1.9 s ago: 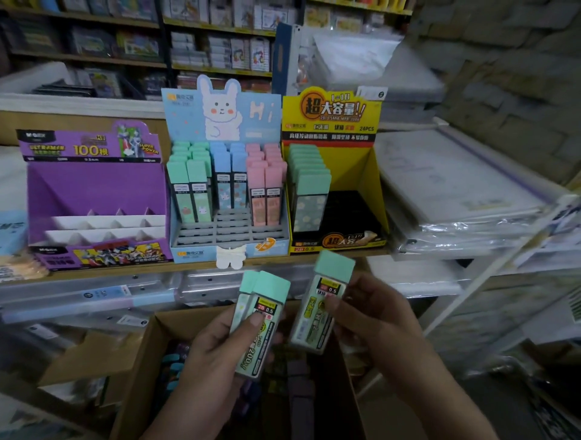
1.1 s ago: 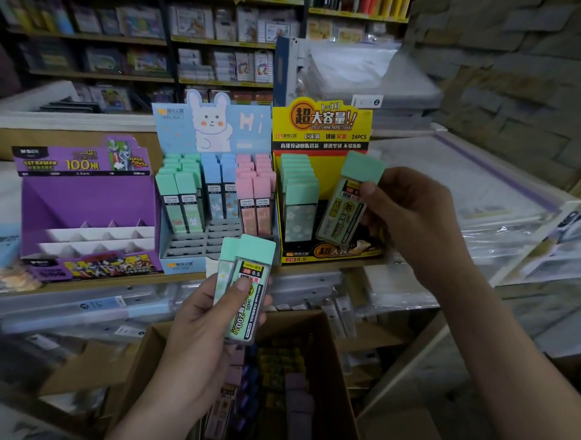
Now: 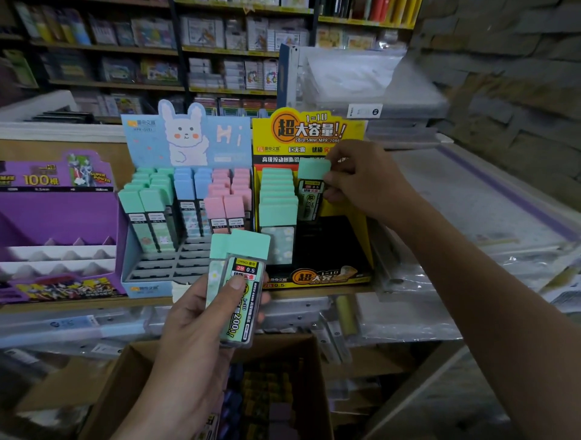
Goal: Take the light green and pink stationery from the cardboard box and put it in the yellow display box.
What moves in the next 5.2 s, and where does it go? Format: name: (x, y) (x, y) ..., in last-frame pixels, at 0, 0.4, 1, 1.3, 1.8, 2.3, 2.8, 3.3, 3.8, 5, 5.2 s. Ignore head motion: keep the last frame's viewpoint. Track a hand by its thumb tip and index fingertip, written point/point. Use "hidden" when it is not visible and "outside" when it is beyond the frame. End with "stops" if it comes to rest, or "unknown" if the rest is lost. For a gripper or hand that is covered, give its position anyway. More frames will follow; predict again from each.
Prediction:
light green lead case with label: (243, 288) (250, 284) (271, 284) (286, 283) (304, 254) (320, 191) (313, 199) stops
light green lead case with daisy pattern: (217, 273) (223, 270) (241, 272) (256, 274) (266, 282) (242, 276) (239, 267) (235, 262) (254, 237) (281, 235) (280, 236)
left hand: (236, 281)/(250, 266) (244, 279)/(255, 264) (267, 280)/(269, 258) (282, 281)/(283, 258) (282, 274)/(285, 256) (246, 268)/(253, 250) (243, 257)/(250, 240) (241, 253)/(245, 238) (263, 241)/(265, 214) (278, 236)/(273, 232) (276, 238)/(273, 232)
right hand: (328, 175)/(327, 169) (325, 188)/(326, 187) (321, 185)/(323, 193) (308, 211)/(311, 228) (323, 223)/(320, 219) (333, 169)/(336, 165) (324, 179)/(327, 172) (323, 184)/(325, 178) (380, 197)/(381, 197) (383, 207)/(380, 207) (382, 207)/(380, 207)

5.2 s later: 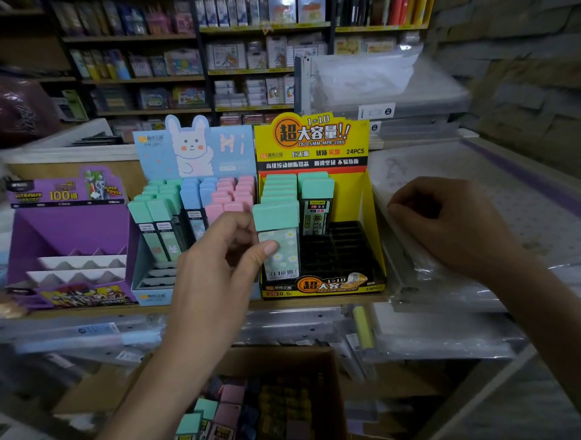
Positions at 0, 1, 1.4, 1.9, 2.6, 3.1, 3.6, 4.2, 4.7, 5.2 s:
light green lead case with label: (203, 416) (203, 416) (203, 416) (203, 416) (193, 439) outside outside outside (218, 430) (240, 436)
light green lead case with label: (188, 428) (188, 428) (188, 428) outside outside outside outside outside (199, 433) (206, 427)
pink lead case with label: (224, 422) (224, 422) (224, 422) (224, 422) outside outside outside outside outside (233, 435)
pink lead case with label: (232, 396) (232, 396) (232, 396) (232, 396) (229, 399) (225, 401) (233, 406) (227, 405) (228, 389) (224, 380)
left hand: (273, 243)/(269, 238) (278, 253)/(260, 257) (174, 315)/(174, 322) outside/(162, 437) outside/(166, 431) outside outside/(200, 433) outside/(207, 428) (206, 431)/(215, 409) outside/(228, 422)
right hand: (392, 209)/(389, 209) (392, 209)/(392, 211) (362, 217)/(359, 204) outside/(206, 439) outside/(206, 381) outside/(201, 418) outside/(234, 420) outside/(223, 430) (223, 426)/(211, 427) (229, 408)/(232, 409)

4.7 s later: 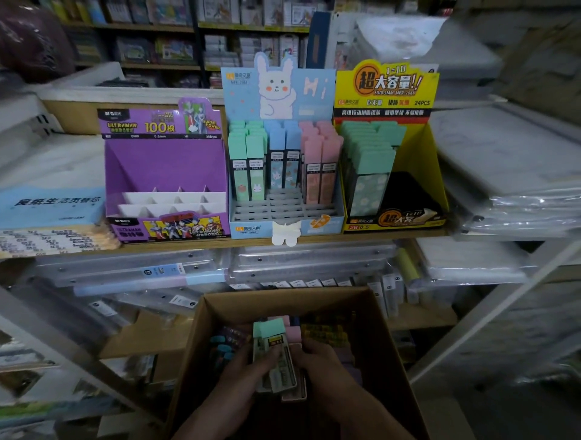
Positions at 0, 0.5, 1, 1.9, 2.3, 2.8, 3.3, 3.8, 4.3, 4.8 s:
light green lead case with label: (279, 355) (304, 356) (322, 345) (420, 226) (422, 167) (404, 151) (398, 152) (396, 150) (395, 154) (390, 155)
light green lead case with label: (261, 358) (277, 349) (271, 339) (311, 247) (335, 208) (334, 187) (335, 185) (331, 185) (329, 182) (327, 183)
pink lead case with label: (295, 365) (297, 356) (299, 346) (349, 255) (367, 218) (364, 196) (363, 194) (362, 194) stops
pink lead case with label: (281, 323) (291, 311) (285, 300) (317, 192) (332, 158) (327, 141) (327, 140) (324, 140) stops
left hand: (282, 349)/(280, 336) (306, 357)/(307, 338) (307, 351)/(297, 324) (361, 265)/(346, 233) (374, 222)/(372, 199) (368, 199)/(365, 179) (369, 197)/(365, 177) (366, 197)/(363, 179) (364, 196)/(360, 175) (366, 194)/(354, 180)
right hand: (288, 349)/(276, 351) (304, 329)/(302, 332) (319, 314)/(314, 315) (437, 203)/(437, 191) (442, 145)/(446, 134) (420, 132)/(423, 124) (412, 137)/(414, 125) (408, 135)/(410, 124) (405, 136)/(414, 121) (408, 136)/(399, 126)

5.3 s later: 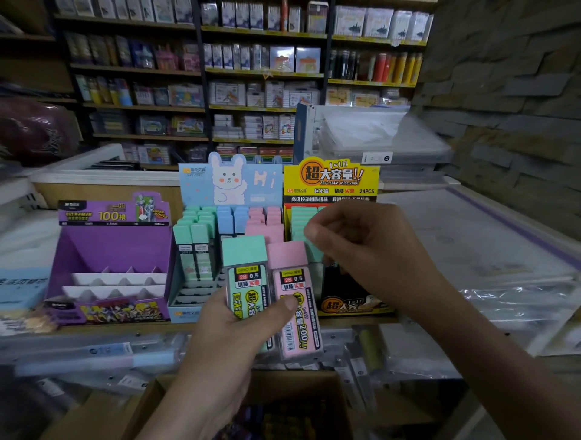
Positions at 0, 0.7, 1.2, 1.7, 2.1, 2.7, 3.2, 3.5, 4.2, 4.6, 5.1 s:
light green lead case with label: (249, 293) (266, 290) (312, 216) (364, 214) (344, 236) (335, 245) (335, 245) (335, 246) (335, 241) (334, 238) hidden
pink lead case with label: (296, 299) (286, 354) (289, 337) (273, 293) (303, 287) (331, 281) (337, 272) (340, 272) (367, 275) (380, 245) (372, 244)
pink lead case with label: (269, 240) (291, 259) (270, 303) (244, 273) (257, 271) (273, 268) (278, 263) (277, 261) (297, 262) (277, 260) (282, 259)
left hand: (295, 308)/(290, 280) (308, 349)/(302, 317) (312, 341)/(306, 313) (274, 299)/(271, 269) (292, 299)/(284, 270) (308, 290)/(297, 268) (313, 291)/(303, 262) (312, 289)/(300, 258) (332, 279)/(318, 259) (280, 262)/(295, 259) (289, 262)/(299, 258)
right hand: (310, 229)/(313, 234) (263, 265)/(270, 253) (327, 191)/(329, 193) (369, 197)/(380, 182) (351, 221)/(352, 207) (343, 235)/(349, 218) (344, 233)/(350, 222) (351, 224)/(352, 213) (341, 247)/(343, 231) (363, 217)/(366, 209) (353, 229)/(360, 219)

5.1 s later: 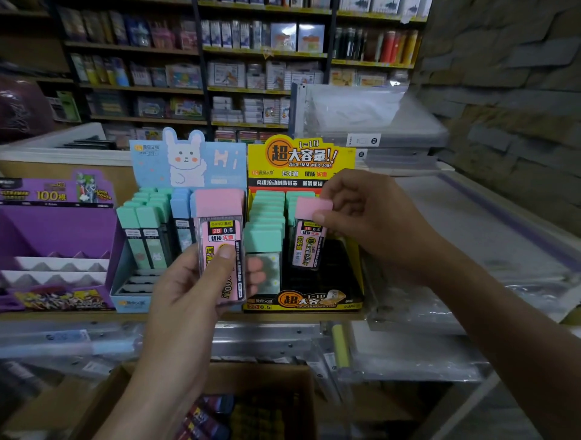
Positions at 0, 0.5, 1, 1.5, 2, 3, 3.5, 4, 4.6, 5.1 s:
pink lead case with label: (310, 233) (304, 240) (305, 243) (317, 252) (317, 252) (317, 252) (317, 252) (317, 252) (317, 252) hidden
pink lead case with label: (221, 248) (223, 249) (236, 242) (279, 180) (296, 207) (302, 236) (306, 239) (307, 247) (304, 247) (307, 242)
left hand: (226, 252)/(244, 247) (229, 256)/(247, 248) (247, 251)/(254, 238) (295, 197)/(300, 174) (307, 206)/(315, 197) (310, 231)/(311, 219) (314, 224)/(314, 219) (308, 227)/(317, 211) (304, 225)/(303, 220) (238, 265)/(246, 257)
right hand: (316, 217)/(325, 205) (309, 227)/(313, 208) (309, 228)/(314, 214) (380, 214)/(381, 199) (383, 226)/(381, 221) (381, 230)/(376, 230) (382, 232)/(378, 232) (382, 230)/(378, 230) (382, 231)/(377, 230) (377, 247)/(370, 244)

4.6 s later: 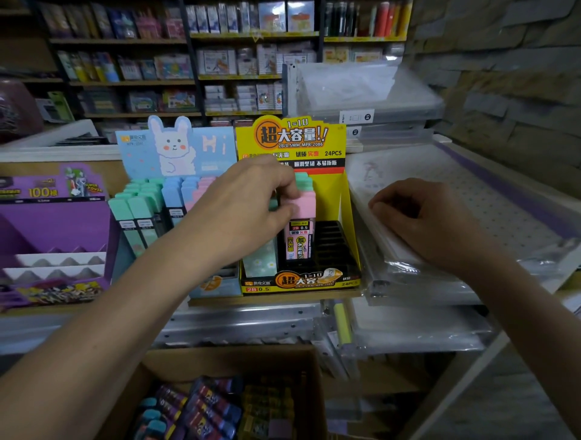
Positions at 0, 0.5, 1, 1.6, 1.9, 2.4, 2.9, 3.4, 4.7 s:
purple lead case: hidden outside outside outside outside outside (297, 366) (363, 185) (329, 189)
purple lead case: hidden outside outside outside outside (239, 427) (242, 345) (263, 192) (298, 137)
left hand: (296, 205)/(295, 200) (228, 247)/(235, 238) outside outside outside outside/(251, 437) (253, 361)/(241, 345) (270, 212)/(262, 190) (303, 146)/(301, 131)
right hand: (376, 207)/(371, 206) (368, 221)/(361, 219) outside outside outside (263, 439)/outside (302, 362)/(307, 326) (375, 164)/(373, 157) (343, 172)/(335, 161)

